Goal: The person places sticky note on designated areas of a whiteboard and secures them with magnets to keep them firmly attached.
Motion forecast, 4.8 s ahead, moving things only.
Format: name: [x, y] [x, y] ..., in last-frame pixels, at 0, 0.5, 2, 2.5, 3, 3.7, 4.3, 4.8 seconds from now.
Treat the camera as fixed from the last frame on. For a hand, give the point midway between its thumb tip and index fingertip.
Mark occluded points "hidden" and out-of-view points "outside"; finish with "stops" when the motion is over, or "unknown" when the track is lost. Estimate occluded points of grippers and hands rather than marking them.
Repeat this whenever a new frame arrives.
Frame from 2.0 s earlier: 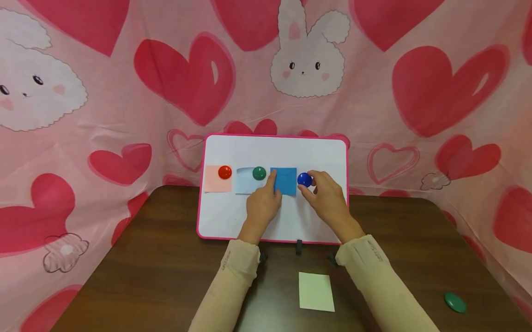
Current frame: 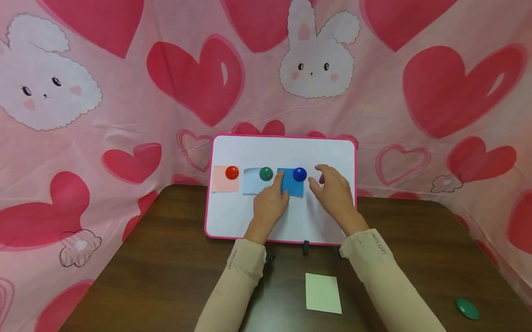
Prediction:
light green sticky note: [322, 293] [322, 293] [322, 296] [321, 281] [316, 264] [319, 253] [326, 230] [329, 213]
green round magnet: [467, 308] [467, 308] hidden hidden [461, 300] [449, 294] stops
left hand: [285, 181] [310, 245] [313, 276] [315, 264] [317, 249] [316, 239] [318, 217] [318, 200]
right hand: [313, 174] [347, 201] [477, 301] unknown

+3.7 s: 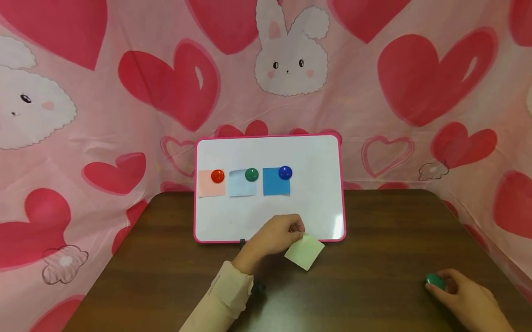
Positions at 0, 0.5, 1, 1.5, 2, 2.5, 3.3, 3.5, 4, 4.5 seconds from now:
light green sticky note: [305, 251] [310, 228] [312, 210] [311, 200] [316, 187] stops
left hand: [302, 237] [303, 214] [302, 197] [301, 188] [306, 176] [306, 173] [304, 174] [304, 174] [307, 174] [309, 179]

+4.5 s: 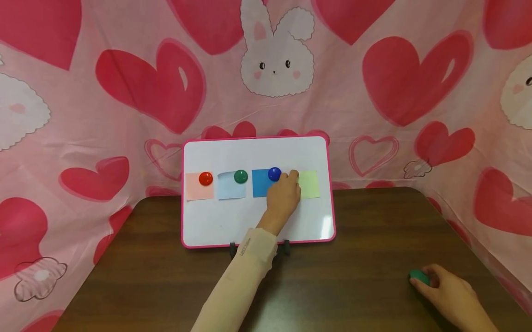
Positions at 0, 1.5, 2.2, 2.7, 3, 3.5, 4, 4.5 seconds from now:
green round magnet: [420, 278] [371, 221] [345, 198] [329, 186] [319, 180] [313, 175] [313, 177] hidden
right hand: [420, 278] [371, 223] [345, 200] [329, 188] [320, 182] [315, 177] [314, 178] unknown

